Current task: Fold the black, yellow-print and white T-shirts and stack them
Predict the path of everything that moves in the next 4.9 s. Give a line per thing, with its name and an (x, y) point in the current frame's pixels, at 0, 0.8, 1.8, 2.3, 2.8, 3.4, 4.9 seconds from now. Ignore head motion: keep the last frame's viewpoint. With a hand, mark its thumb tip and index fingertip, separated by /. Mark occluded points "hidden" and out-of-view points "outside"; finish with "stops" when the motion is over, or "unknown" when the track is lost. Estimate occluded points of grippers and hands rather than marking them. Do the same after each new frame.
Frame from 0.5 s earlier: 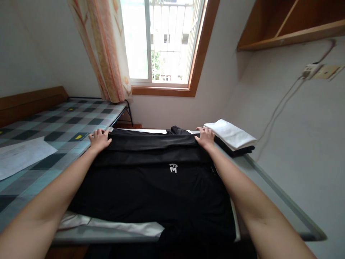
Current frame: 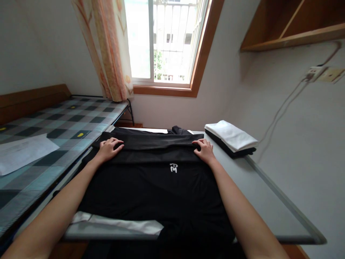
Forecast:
left hand: (122, 146)/(123, 144) (99, 147)/(104, 141) (128, 152)/(129, 144) (130, 150)/(131, 142) (130, 150)/(128, 142) (130, 152)/(130, 148) (113, 146)/(109, 142)
right hand: (197, 149)/(193, 143) (202, 146)/(199, 145) (204, 146)/(200, 145) (183, 143)/(182, 142) (173, 141)/(177, 137) (196, 146)/(200, 150) (185, 143)/(187, 140)

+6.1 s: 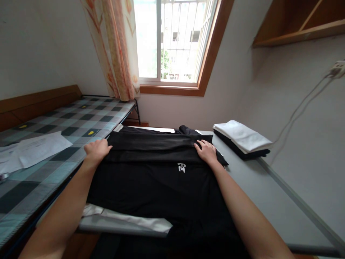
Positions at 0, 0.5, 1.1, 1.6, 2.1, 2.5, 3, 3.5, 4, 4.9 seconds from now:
left hand: (114, 145)/(107, 146) (111, 144)/(103, 144) (110, 144)/(104, 144) (110, 143)/(103, 142) (112, 143)/(105, 139) (111, 143)/(103, 144) (110, 143)/(105, 144) (109, 143)/(104, 144) (111, 142)/(105, 144) (109, 143)/(107, 138)

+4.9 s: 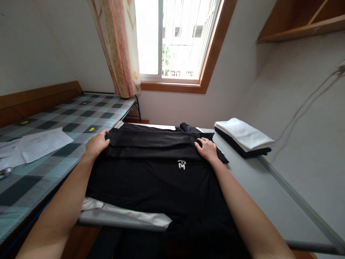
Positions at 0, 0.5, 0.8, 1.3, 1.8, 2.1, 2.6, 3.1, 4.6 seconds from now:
plain black T-shirt: (161, 145) (172, 144) stops
left hand: (110, 140)/(108, 134) (154, 140)/(155, 142) (154, 139)/(156, 140) (158, 144)/(160, 145) (152, 136)/(149, 130) (153, 138)/(151, 131) (160, 142)/(156, 133) (156, 142)/(156, 137) (154, 138)/(152, 132)

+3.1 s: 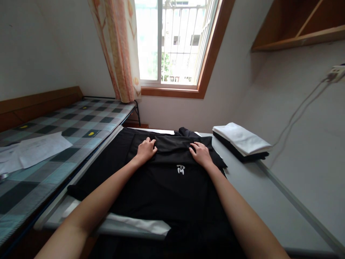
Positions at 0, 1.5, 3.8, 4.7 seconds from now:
left hand: (155, 146)/(155, 142) (153, 143)/(152, 137) (162, 150)/(164, 144) (162, 150)/(163, 144)
right hand: (190, 148)/(190, 144) (190, 148)/(190, 145) (206, 137)/(207, 136) unknown

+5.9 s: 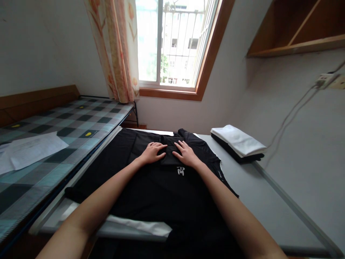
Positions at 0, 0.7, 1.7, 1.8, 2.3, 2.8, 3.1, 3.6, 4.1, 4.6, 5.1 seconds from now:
left hand: (165, 153)/(168, 146) (165, 153)/(167, 148) (165, 154)/(168, 148) (165, 155)/(168, 148) (165, 154)/(167, 147) (164, 153)/(167, 146) (161, 153)/(166, 146) (160, 157)/(167, 147) (163, 162)/(167, 150) (157, 145)/(157, 139) (158, 149)/(157, 142)
right hand: (173, 151)/(175, 142) (168, 167)/(168, 149) (169, 160)/(168, 148) (169, 160)/(168, 148) (167, 166)/(168, 150) (166, 168)/(165, 152) unknown

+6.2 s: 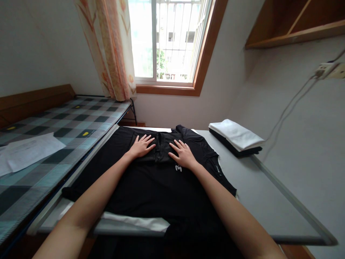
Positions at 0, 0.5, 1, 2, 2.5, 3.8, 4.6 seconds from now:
plain black T-shirt: (158, 147) (158, 147) (158, 147) (176, 145) (162, 144) (159, 138) (158, 139)
left hand: (155, 145)/(155, 139) (134, 136)/(128, 141) (136, 137)/(131, 141) (155, 145)/(150, 135) (156, 139)/(150, 138) (153, 152)/(159, 143) (146, 143)/(143, 136)
right hand: (169, 154)/(169, 144) (186, 144)/(186, 147) (180, 142)/(183, 147) (190, 130)/(195, 126) (168, 143)/(169, 139) (176, 145)/(175, 139) (176, 143)/(174, 141)

